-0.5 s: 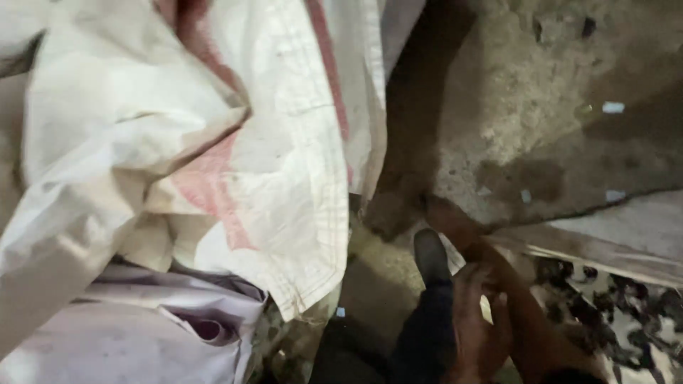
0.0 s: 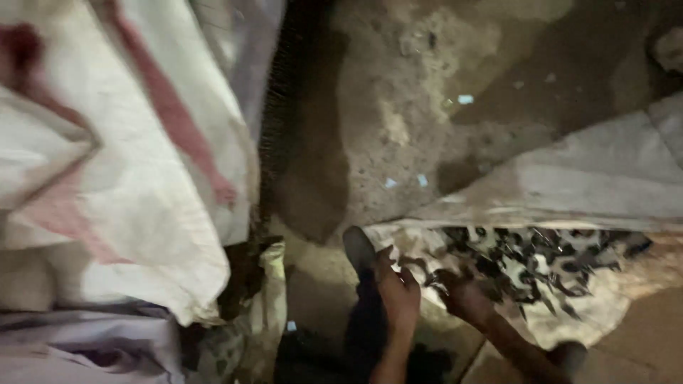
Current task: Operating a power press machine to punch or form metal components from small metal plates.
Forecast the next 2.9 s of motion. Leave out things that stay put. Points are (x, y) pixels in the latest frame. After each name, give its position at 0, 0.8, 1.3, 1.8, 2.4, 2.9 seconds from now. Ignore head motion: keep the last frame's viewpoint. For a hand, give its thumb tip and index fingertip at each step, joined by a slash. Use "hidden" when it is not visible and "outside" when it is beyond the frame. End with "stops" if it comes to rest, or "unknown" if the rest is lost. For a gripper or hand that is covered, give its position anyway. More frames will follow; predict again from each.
white sack of metal parts: (528, 256) (612, 245) (633, 245) (557, 225) (587, 219) (578, 226)
left hand: (403, 266)/(392, 249) (443, 304)/(421, 264) (487, 290)/(471, 289) (479, 294)/(470, 292) (462, 303)/(454, 296) (464, 310)/(455, 308)
right hand: (431, 290)/(426, 280) (489, 284)/(487, 280) (568, 296)/(607, 307) (571, 292)/(600, 293) (587, 285)/(619, 288) (563, 278)/(587, 272)

